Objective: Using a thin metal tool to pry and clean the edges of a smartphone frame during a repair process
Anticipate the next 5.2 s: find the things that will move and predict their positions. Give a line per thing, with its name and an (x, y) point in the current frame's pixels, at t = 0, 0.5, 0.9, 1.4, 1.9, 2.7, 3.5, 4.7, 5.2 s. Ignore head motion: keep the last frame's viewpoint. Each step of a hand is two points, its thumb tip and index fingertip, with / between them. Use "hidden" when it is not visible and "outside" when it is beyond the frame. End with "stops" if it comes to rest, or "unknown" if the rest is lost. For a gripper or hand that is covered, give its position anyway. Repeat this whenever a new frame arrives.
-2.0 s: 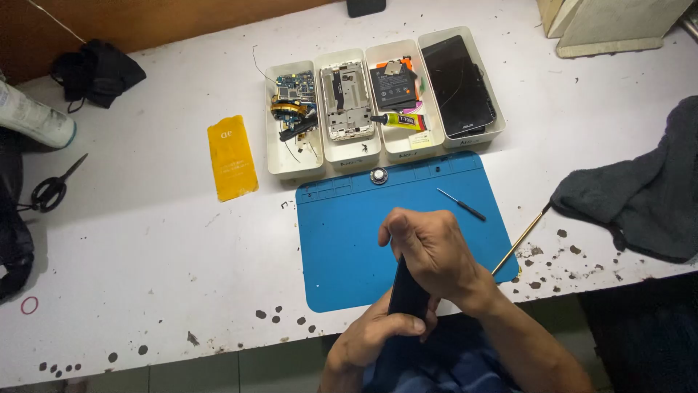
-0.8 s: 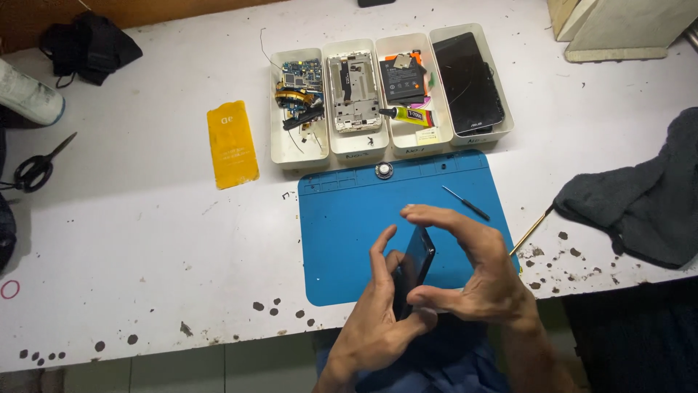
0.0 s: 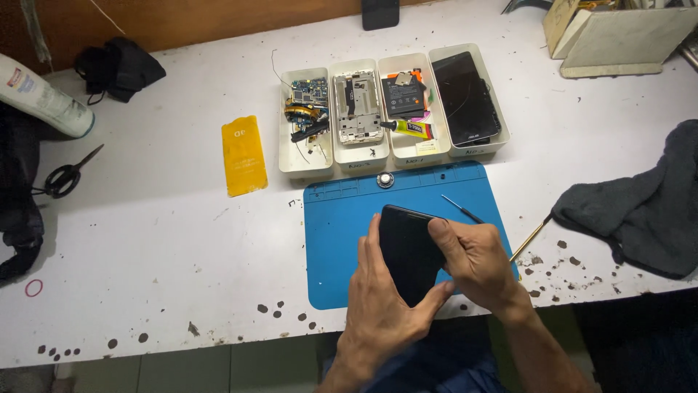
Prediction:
black smartphone: (411, 255) (408, 248) (406, 254) (404, 254) (402, 256) (407, 262) (406, 261) (370, 236) (374, 247)
thin gold metal pry tool: (522, 247) (522, 247) (522, 247) (522, 247) (522, 247) (522, 247) (515, 254) (535, 274) (531, 279)
left hand: (453, 285)/(377, 213) (382, 228)/(386, 216) (368, 220)/(377, 199) (370, 220)/(377, 205) (346, 263)/(380, 241) (384, 254)/(415, 233) (387, 267)/(419, 247) (371, 241)/(362, 206) (370, 250)/(362, 197)
right hand: (434, 228)/(451, 265) (431, 194)/(433, 231) (411, 198)/(414, 224) (401, 202)/(416, 202) (404, 296)/(405, 268) (520, 265)/(518, 254) (508, 268)/(512, 250) (518, 292)/(546, 287) (512, 311)/(539, 301)

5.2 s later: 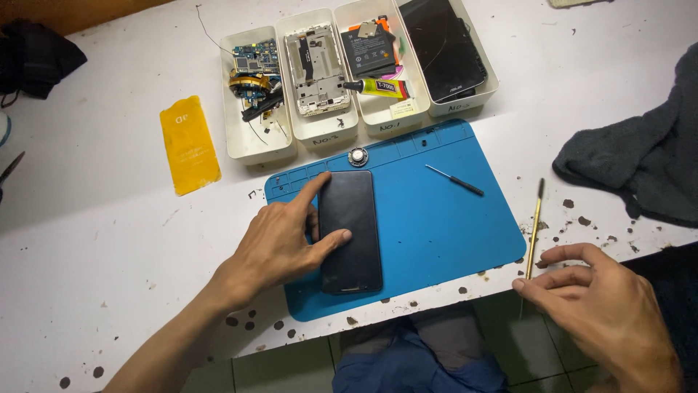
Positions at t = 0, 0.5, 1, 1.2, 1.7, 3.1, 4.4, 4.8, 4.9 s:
thin gold metal pry tool: (532, 245) (564, 193) (524, 245) (517, 218) (413, 142) (400, 139) stops
left hand: (346, 237)/(330, 175) (347, 237)/(323, 177) (347, 231)/(324, 170) (346, 232)/(324, 170) (345, 232)/(327, 172) (350, 250)/(345, 185) (348, 250)/(353, 195) stops
right hand: (514, 284)/(543, 269) (544, 257)/(526, 241) (466, 254)/(448, 233) (467, 233)/(448, 227) (384, 167)/(382, 172) (378, 172)/(379, 163) (378, 176)/(386, 166) stops

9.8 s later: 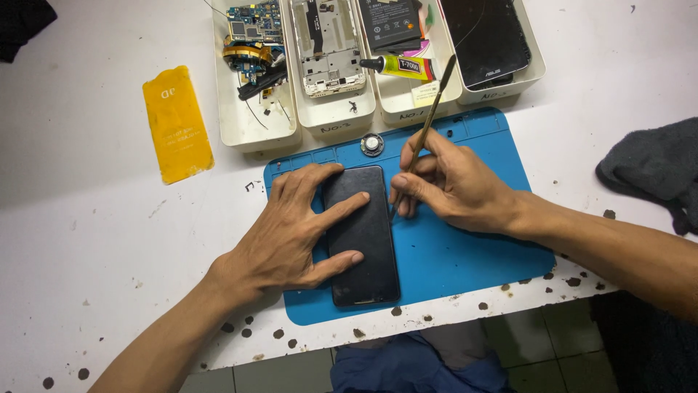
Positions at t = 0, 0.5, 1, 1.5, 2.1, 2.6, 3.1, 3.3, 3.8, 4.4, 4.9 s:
thin gold metal pry tool: (422, 136) (495, 275) (471, 293) (463, 298) (464, 296) (466, 295) (528, 234) (481, 176) (427, 133) stops
left hand: (359, 257)/(366, 196) (359, 254)/(375, 205) (365, 267)/(375, 205) (365, 267)/(374, 206) (365, 267)/(375, 205) (365, 266)/(375, 205) (365, 266)/(376, 207) (365, 268)/(370, 200) stops
right hand: (395, 184)/(403, 172) (435, 251)/(425, 230) (424, 261)/(410, 245) (417, 267)/(404, 253) (420, 264)/(409, 248) (421, 261)/(408, 247) (449, 239)/(435, 219) (423, 214)/(424, 201) (414, 146)/(402, 132) (401, 162)/(396, 143) (396, 162)/(405, 153)

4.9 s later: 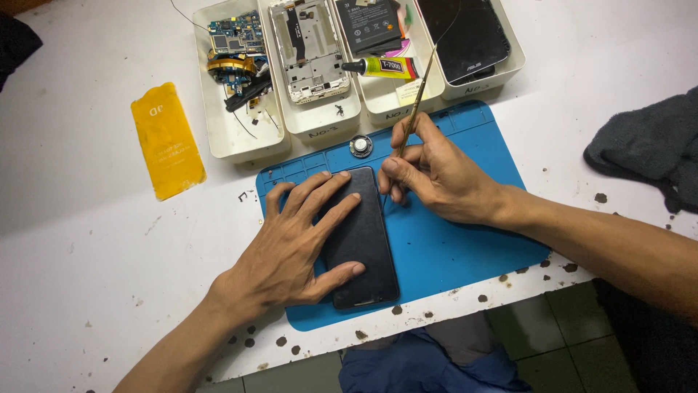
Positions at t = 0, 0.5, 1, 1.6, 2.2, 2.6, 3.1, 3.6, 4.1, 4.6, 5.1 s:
right hand: (385, 162)/(392, 152) (384, 168)/(389, 157) (384, 173)/(391, 162) (383, 169)/(387, 161) (383, 169)/(385, 160) (384, 166)/(386, 158) (384, 169)/(388, 162) (385, 163)/(390, 157) (383, 168)/(390, 162) (388, 158)/(392, 152) (382, 174)/(386, 166)

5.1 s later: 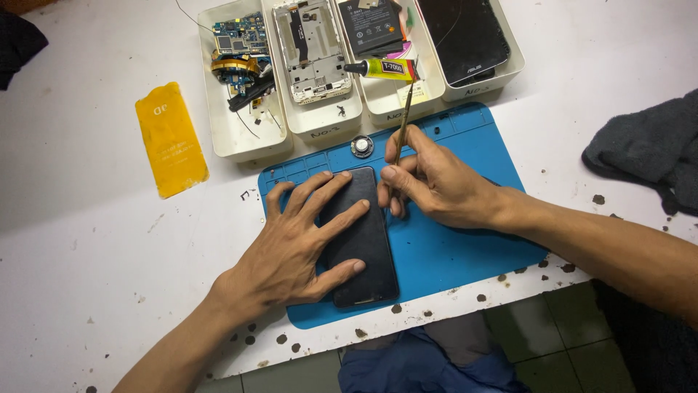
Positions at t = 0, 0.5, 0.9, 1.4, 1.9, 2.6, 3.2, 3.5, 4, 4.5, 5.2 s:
thin gold metal pry tool: (401, 138) (411, 129) (407, 135) (416, 121) (414, 122) (407, 128) stops
left hand: (361, 265)/(366, 207) (362, 265)/(367, 206) (363, 265)/(366, 207) (359, 270)/(390, 234) (370, 263)/(388, 230) (376, 265)/(368, 198) stops
right hand: (383, 174)/(387, 166) (388, 157)/(393, 153) (387, 163)/(392, 158) (395, 143)/(399, 138) (392, 145)/(399, 140) (382, 162)/(390, 154) (384, 161)/(390, 154) (382, 166)/(390, 158) (385, 159)/(391, 154) (381, 166)/(389, 158) (384, 161)/(390, 156)

